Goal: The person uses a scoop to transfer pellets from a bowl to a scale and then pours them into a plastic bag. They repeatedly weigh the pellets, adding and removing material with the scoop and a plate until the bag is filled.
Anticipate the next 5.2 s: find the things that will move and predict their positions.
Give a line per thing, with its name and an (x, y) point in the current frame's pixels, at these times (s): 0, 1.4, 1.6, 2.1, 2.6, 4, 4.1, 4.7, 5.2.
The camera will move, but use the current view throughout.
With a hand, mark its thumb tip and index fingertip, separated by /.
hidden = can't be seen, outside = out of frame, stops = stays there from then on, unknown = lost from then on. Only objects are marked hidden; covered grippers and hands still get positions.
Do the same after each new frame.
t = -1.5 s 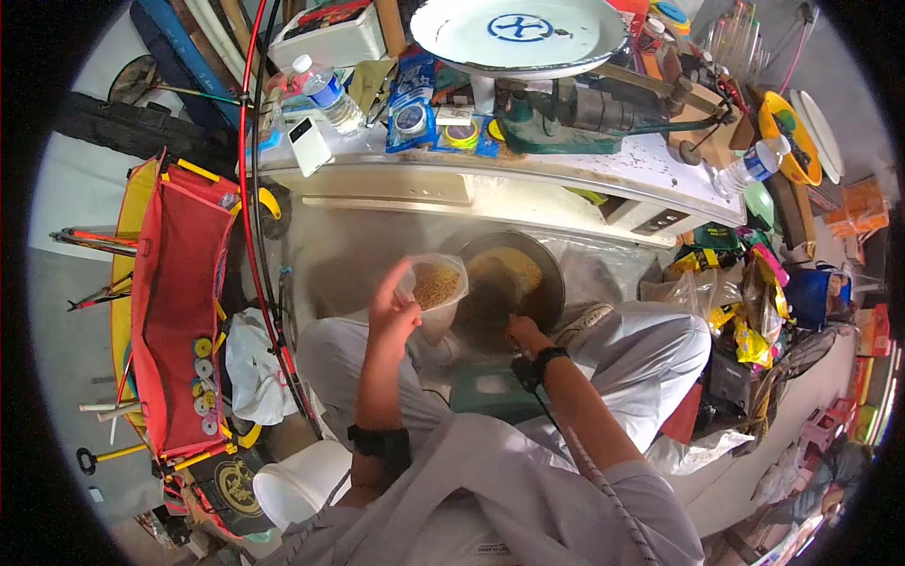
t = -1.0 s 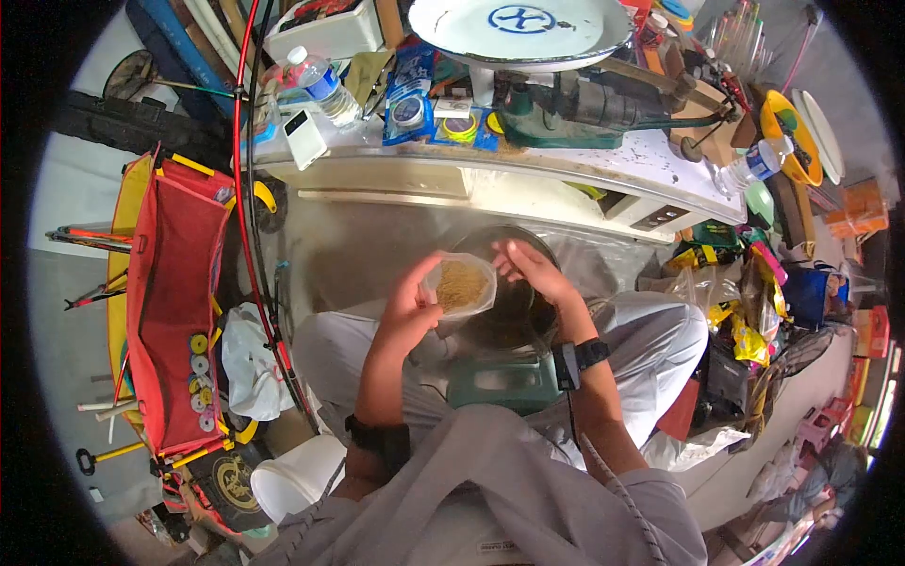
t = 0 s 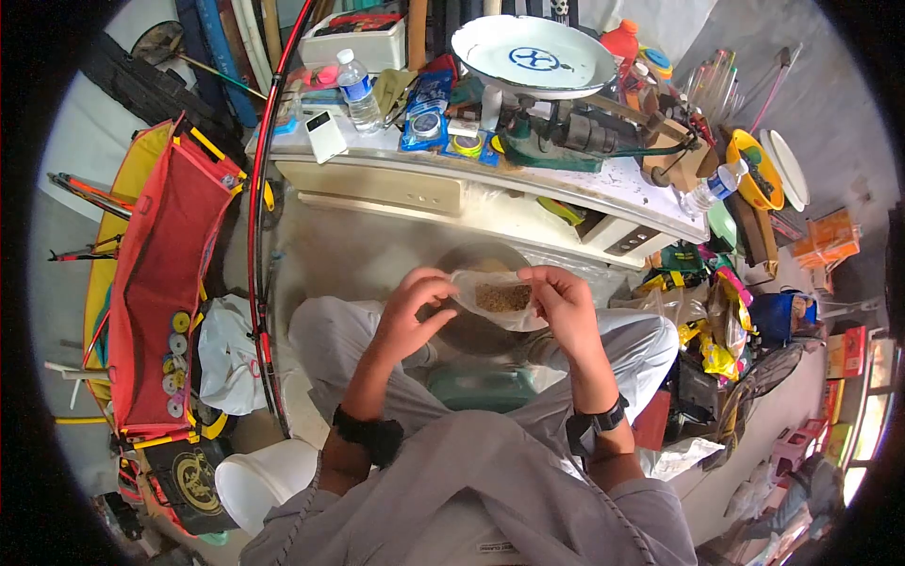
clear plastic zip bag of pellets: (499, 300) (498, 316) (496, 317) (502, 318) (521, 312) (498, 328) (498, 329) (492, 330) (490, 335)
left hand: (454, 310)/(454, 298) (452, 308)/(431, 299) (451, 312)/(430, 299) (461, 307)/(445, 296) (483, 302)/(474, 301) (479, 316)/(459, 319) (482, 317)/(463, 321) (468, 313)/(451, 318) (476, 313)/(456, 317)
right hand: (536, 284)/(520, 277) (539, 307)/(525, 305) (542, 312)/(528, 305) (546, 308)/(531, 306) (574, 305)/(558, 303) (527, 315)/(540, 302) (524, 318)/(540, 306) (510, 321)/(525, 305) (505, 313)/(520, 307)

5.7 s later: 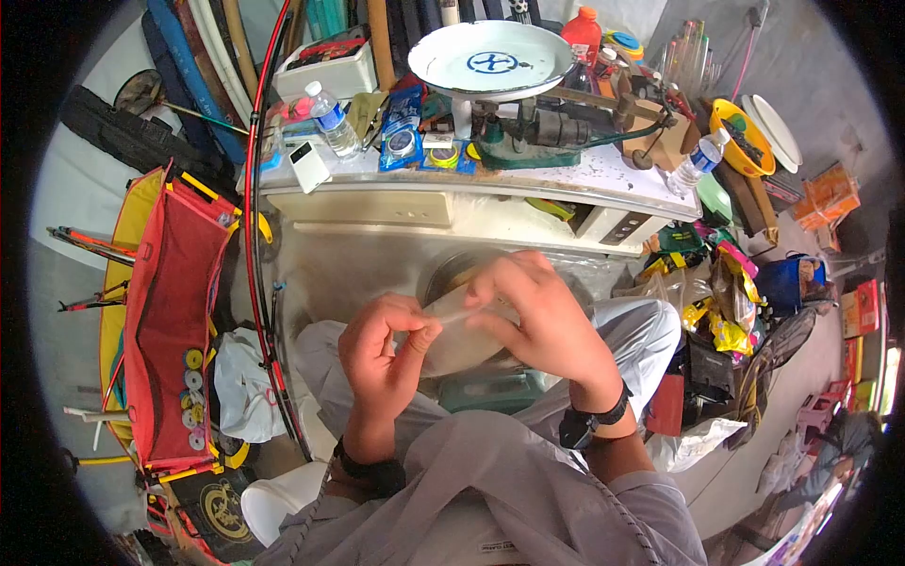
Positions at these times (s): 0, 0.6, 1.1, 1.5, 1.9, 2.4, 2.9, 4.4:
clear plastic zip bag of pellets: (460, 335) (458, 339) (456, 339) (460, 336) (479, 320) (459, 318) (447, 330) (426, 323)
left hand: (437, 324)/(421, 328) (440, 321)/(424, 325) (440, 320)/(425, 324) (449, 314)/(441, 317) (425, 322)/(414, 321) (387, 316)/(374, 315) (374, 318)/(360, 320) (354, 310)/(343, 318)
right hand: (479, 321)/(492, 301) (466, 322)/(478, 302) (470, 321)/(482, 301) (474, 319)/(485, 309) (544, 317)/(542, 284) (539, 305)/(552, 294) (498, 339)/(496, 291) (501, 301)/(536, 299)

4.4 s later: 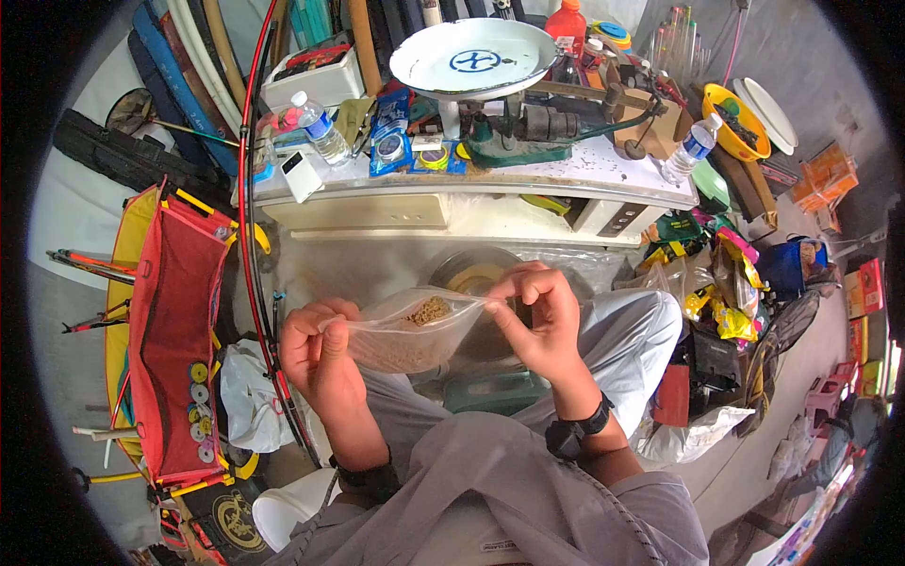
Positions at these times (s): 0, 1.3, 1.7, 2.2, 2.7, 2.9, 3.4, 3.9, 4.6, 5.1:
clear plastic zip bag of pellets: (414, 330) (421, 334) (424, 332) (429, 342) (451, 346) (450, 345) (448, 341) (469, 331) (460, 333) (451, 331)
left hand: (341, 321)/(332, 329) (356, 325)/(345, 327) (358, 322)/(348, 328) (413, 329)/(399, 337) (418, 329)/(404, 337) (418, 331)/(402, 338) (419, 327)/(409, 328) (448, 311)/(443, 311) (429, 328)/(416, 328) (406, 329)/(394, 327)
right hand: (490, 302)/(525, 299) (487, 308)/(520, 301) (490, 310)/(517, 306) (447, 341)/(447, 321) (452, 338)/(464, 306) (452, 335)/(471, 308) (461, 328)/(479, 309) (493, 320)/(500, 315) (520, 314)/(529, 298) (526, 308)/(542, 295)

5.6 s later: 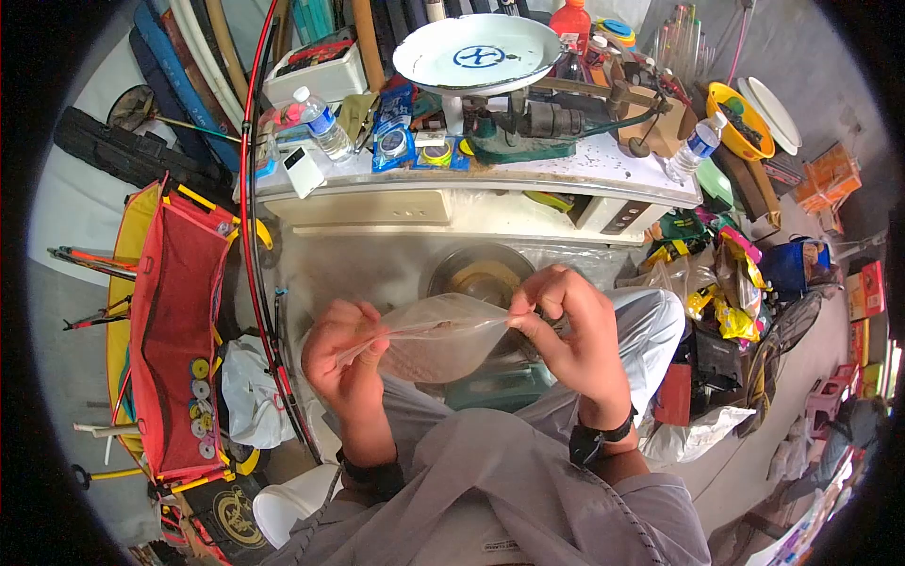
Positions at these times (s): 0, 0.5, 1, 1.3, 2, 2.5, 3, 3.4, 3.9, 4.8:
clear plastic zip bag of pellets: (440, 337) (448, 324) (449, 320) (449, 323) (453, 326) (455, 329) (452, 329) (456, 331) (458, 332) (463, 336)
left hand: (394, 340)/(375, 331) (410, 324)/(394, 321) (410, 319)/(396, 316) (409, 318)/(394, 318) (413, 321)/(399, 318) (421, 323)/(404, 319) (421, 322)/(405, 321) (434, 325)/(416, 321) (435, 324)/(421, 319) (449, 328)/(434, 327)
right hand: (516, 318)/(551, 313) (512, 302)/(546, 296) (510, 299)/(536, 293) (506, 304)/(535, 294) (501, 310)/(537, 296) (494, 318)/(525, 305) (492, 319)/(527, 310) (486, 321)/(513, 305) (494, 322)/(516, 313) (490, 328)/(506, 315)

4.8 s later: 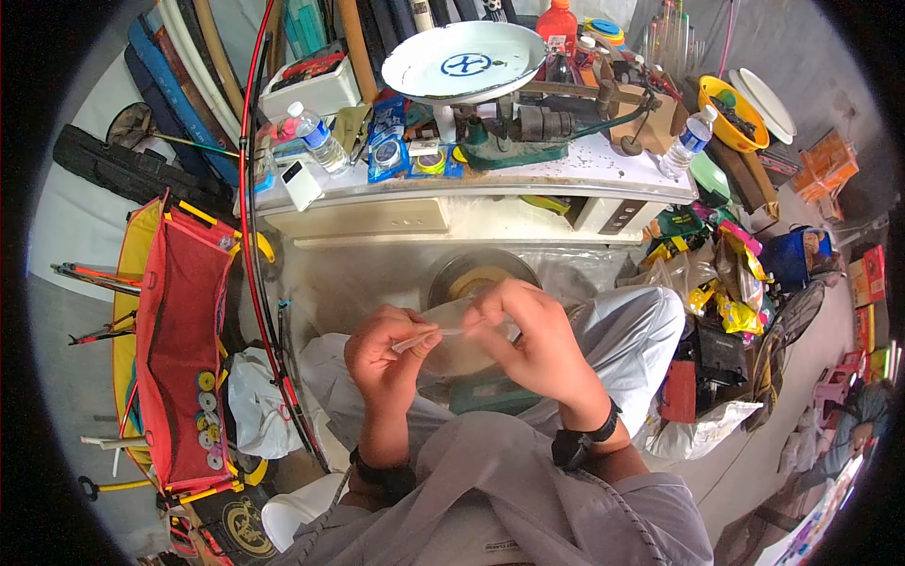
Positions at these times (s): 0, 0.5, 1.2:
left hand: (441, 332)/(426, 332) (446, 335)/(431, 333) (455, 328)/(445, 325)

